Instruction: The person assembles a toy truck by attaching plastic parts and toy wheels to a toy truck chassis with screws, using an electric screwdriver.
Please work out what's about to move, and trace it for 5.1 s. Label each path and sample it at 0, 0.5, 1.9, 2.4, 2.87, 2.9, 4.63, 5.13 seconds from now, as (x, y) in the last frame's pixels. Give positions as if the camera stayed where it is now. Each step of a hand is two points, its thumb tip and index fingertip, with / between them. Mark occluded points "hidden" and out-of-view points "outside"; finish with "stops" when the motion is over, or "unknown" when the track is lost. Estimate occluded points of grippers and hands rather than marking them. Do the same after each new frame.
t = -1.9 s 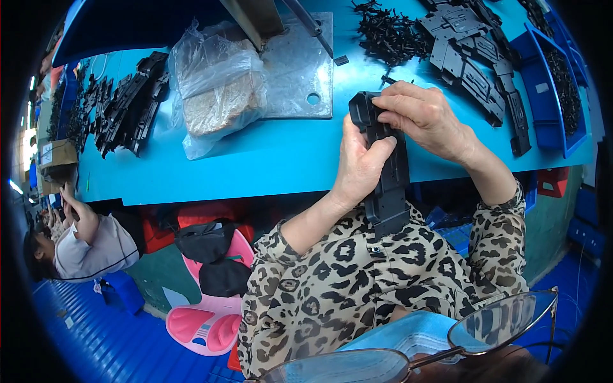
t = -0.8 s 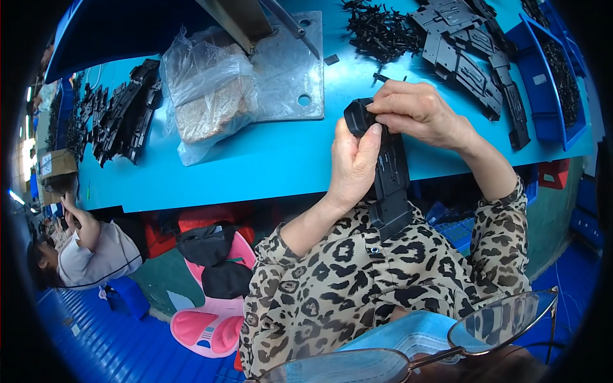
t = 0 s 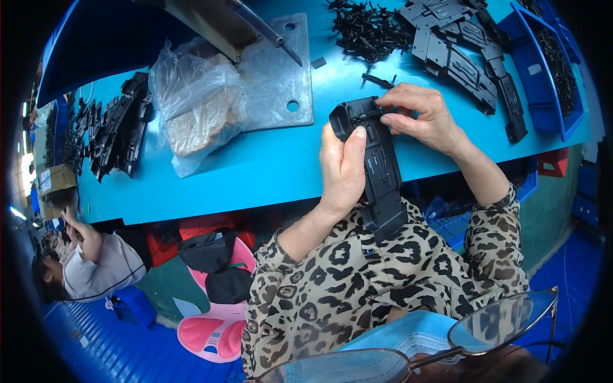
black plastic toy truck chassis: (377, 167) (377, 168) (374, 169) (388, 160) (365, 151) (364, 153) (344, 153) (343, 152)
left hand: (360, 129)/(359, 121) (361, 132)/(360, 122) (354, 127)/(354, 118) (389, 138)/(363, 98) (307, 115)/(311, 116) (305, 114)/(318, 117) unknown
right hand: (389, 120)/(384, 106) (390, 124)/(383, 105) (384, 130)/(371, 110) (381, 131)/(372, 109) (369, 81)/(349, 104) (365, 81)/(346, 106) (340, 61)/(344, 77) (340, 60)/(344, 76)

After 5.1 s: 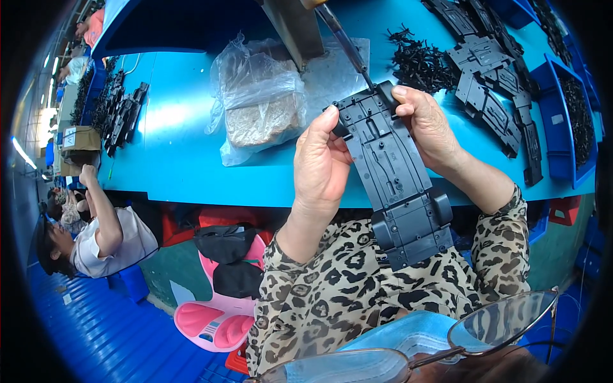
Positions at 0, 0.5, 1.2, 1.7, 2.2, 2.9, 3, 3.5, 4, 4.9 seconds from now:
black plastic toy truck chassis: (390, 168) (390, 169) (394, 170) (393, 169) (384, 164) (364, 147) (364, 146) (368, 144) stops
left hand: (324, 110)/(343, 106) (323, 109)/(345, 108) (328, 110)/(346, 116) (334, 116)/(350, 112) (329, 102)/(347, 103) (318, 82)/(335, 80) stops
right hand: (400, 92)/(400, 106) (402, 93)/(402, 105) (402, 95)/(402, 109) (405, 98)/(384, 103) (394, 91)/(396, 100) (388, 77)/(397, 86) (387, 75)/(396, 84) (387, 72)/(400, 82) (388, 74)/(402, 85) (387, 73)/(397, 83)

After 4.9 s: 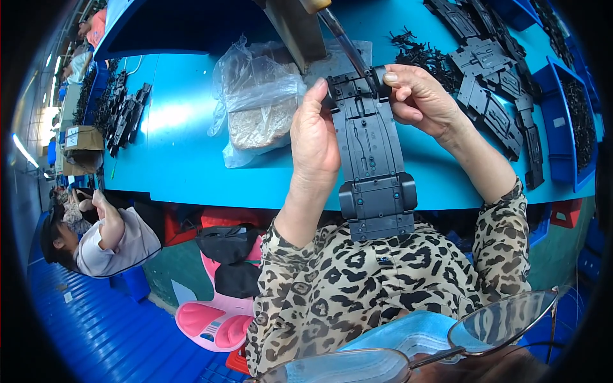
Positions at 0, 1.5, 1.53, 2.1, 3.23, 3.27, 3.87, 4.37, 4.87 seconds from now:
black plastic toy truck chassis: (369, 149) (368, 149) (368, 149) (369, 151) (414, 158) (414, 159) (420, 162) stops
left hand: (320, 85)/(335, 82) (320, 86)/(334, 84) (320, 86)/(334, 84) (317, 86)/(334, 83) (348, 100)/(373, 102) stops
right hand: (387, 76)/(397, 86) (388, 78)/(396, 86) (388, 78)/(396, 86) (389, 79)/(394, 85) (419, 80)/(424, 95) (420, 80)/(426, 95) (426, 79)/(427, 92) (427, 78)/(422, 88) (426, 78)/(425, 87)

